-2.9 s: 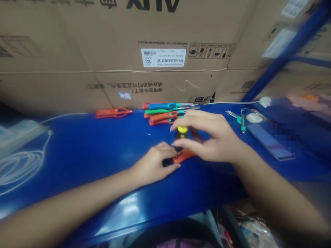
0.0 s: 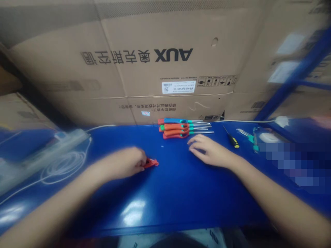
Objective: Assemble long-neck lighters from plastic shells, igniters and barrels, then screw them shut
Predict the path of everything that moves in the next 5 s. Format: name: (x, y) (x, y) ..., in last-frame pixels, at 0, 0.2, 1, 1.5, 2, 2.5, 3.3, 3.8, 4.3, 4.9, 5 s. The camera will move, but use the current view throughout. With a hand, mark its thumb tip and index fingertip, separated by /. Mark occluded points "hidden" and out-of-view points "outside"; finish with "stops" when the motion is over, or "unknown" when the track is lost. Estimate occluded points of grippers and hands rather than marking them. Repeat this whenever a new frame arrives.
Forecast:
orange shell half, hollow side: (151, 165) (156, 166) (176, 170) (174, 173) (174, 173) (177, 170) (177, 172) (175, 171) (176, 172) (173, 171) (173, 171)
orange shell half, smooth cover: (149, 161) (155, 160) (176, 159) (176, 155) (176, 158) (176, 157) (171, 157) stops
metal barrel with wired igniter: (255, 140) (255, 140) (255, 140) (255, 140) (255, 140) (255, 140) (255, 144) (255, 144) (236, 120) (176, 154) (176, 155)
right hand: (192, 151)/(189, 153) (186, 160)/(180, 152) (188, 164)/(188, 161) (188, 159)/(187, 159) (188, 157)/(185, 158) (191, 145)/(189, 145) (249, 141)/(252, 134) (249, 141)/(255, 134) (235, 124)/(233, 123) (183, 158)/(185, 160) (184, 159)/(185, 160)

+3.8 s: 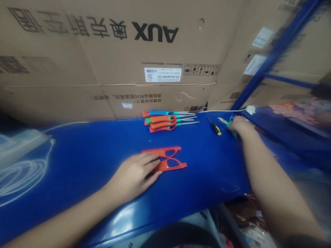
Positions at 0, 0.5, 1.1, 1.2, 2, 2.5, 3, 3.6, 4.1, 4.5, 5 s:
metal barrel with wired igniter: (234, 131) (220, 109) (167, 148) (168, 148) (170, 150) (170, 148) (169, 147) (169, 153) (170, 155) stops
left hand: (159, 172)/(162, 164) (161, 171)/(163, 164) (157, 160)/(157, 148) (157, 160)/(160, 152) (153, 155)/(157, 150) (153, 158)/(159, 151) (154, 157)/(159, 147) (156, 162)/(163, 154) (154, 158)/(161, 153) stops
right hand: (228, 128)/(232, 122) (219, 113)/(216, 112) (174, 151)/(176, 153) (174, 151)/(175, 152) (177, 152)/(177, 150) (177, 151)/(176, 149) (176, 149)/(171, 148) (174, 153)/(175, 151) (174, 159)/(175, 157) stops

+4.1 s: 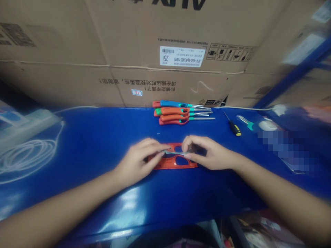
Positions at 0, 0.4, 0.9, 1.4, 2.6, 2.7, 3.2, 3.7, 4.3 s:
metal barrel with wired igniter: (182, 154) (181, 155) (181, 154) (182, 156) (198, 163) (198, 163) (198, 164) (197, 162) (193, 160)
left hand: (162, 153)/(171, 148) (162, 155)/(173, 148) (162, 156)/(174, 149) (163, 156)/(174, 150) (169, 164)/(177, 161) (169, 163)/(177, 161) (169, 162)/(176, 159) (168, 171)/(175, 163) (163, 167)/(168, 162)
right hand: (185, 157)/(186, 155) (183, 158)/(186, 155) (183, 157)/(186, 153) (184, 161)/(186, 158) (197, 168)/(195, 171) (197, 169)/(195, 172) (199, 167)/(195, 171) (198, 165)/(194, 168) (195, 161)/(196, 162)

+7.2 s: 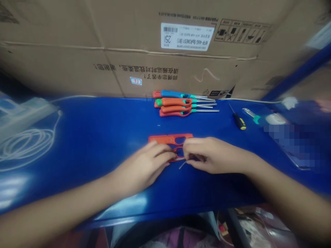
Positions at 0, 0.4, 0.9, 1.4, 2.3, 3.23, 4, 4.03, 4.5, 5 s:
metal barrel with wired igniter: (188, 160) (186, 157) (184, 157) (185, 155) (184, 157) (188, 156) (204, 152) stops
teal plastic trigger: (257, 119) (257, 119) (257, 119) (257, 119) (257, 119) (257, 119) (251, 117) (251, 117) (248, 116) (239, 112)
clear plastic gas tank: (249, 113) (249, 113) (249, 113) (249, 113) (249, 113) (249, 113) (244, 113) (244, 113) (242, 113) (233, 105)
right hand: (191, 161)/(191, 164) (190, 158)/(190, 159) (189, 156)/(189, 161) (191, 156)/(190, 160) (189, 158)/(190, 160) (192, 156)/(189, 161) (242, 110)/(245, 105) (245, 110)/(249, 105) (247, 120)/(246, 118) (232, 115)/(230, 115)

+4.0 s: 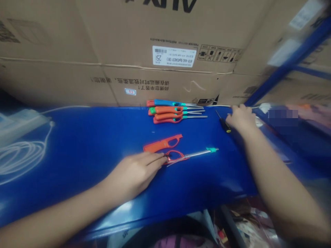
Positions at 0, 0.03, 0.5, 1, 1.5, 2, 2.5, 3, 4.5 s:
metal barrel with wired igniter: (195, 154) (196, 155) (196, 154) (196, 155) (195, 155) (195, 154) (194, 154) (179, 160) (186, 157)
teal plastic trigger: (232, 121) (232, 121) (232, 120) (223, 117) (203, 128) (190, 139) (187, 138) (172, 155) (170, 156)
clear plastic gas tank: (227, 118) (227, 118) (227, 118) (218, 112) (208, 124) (206, 125) (204, 127) stops
right hand: (227, 115)/(229, 110) (229, 115)/(232, 111) (232, 124)/(231, 122) (219, 120)/(217, 120) (197, 134)/(199, 130) (190, 139)/(189, 139) (192, 142)/(194, 141) (180, 157)/(181, 159) (186, 145)/(183, 146)

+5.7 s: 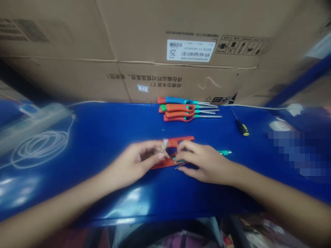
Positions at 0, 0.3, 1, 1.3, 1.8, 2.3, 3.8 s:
clear plastic gas tank: (162, 146) (164, 150) (165, 157) (168, 159) (170, 159) (171, 161) (172, 161)
left hand: (166, 155)/(169, 154) (162, 151)/(168, 154) (164, 149)/(169, 156) (169, 155)/(172, 161) (169, 155)/(173, 161) (170, 158)/(173, 163) (171, 160)/(174, 163)
right hand: (183, 167)/(179, 164) (182, 160)/(182, 162) (179, 157)/(178, 159) stops

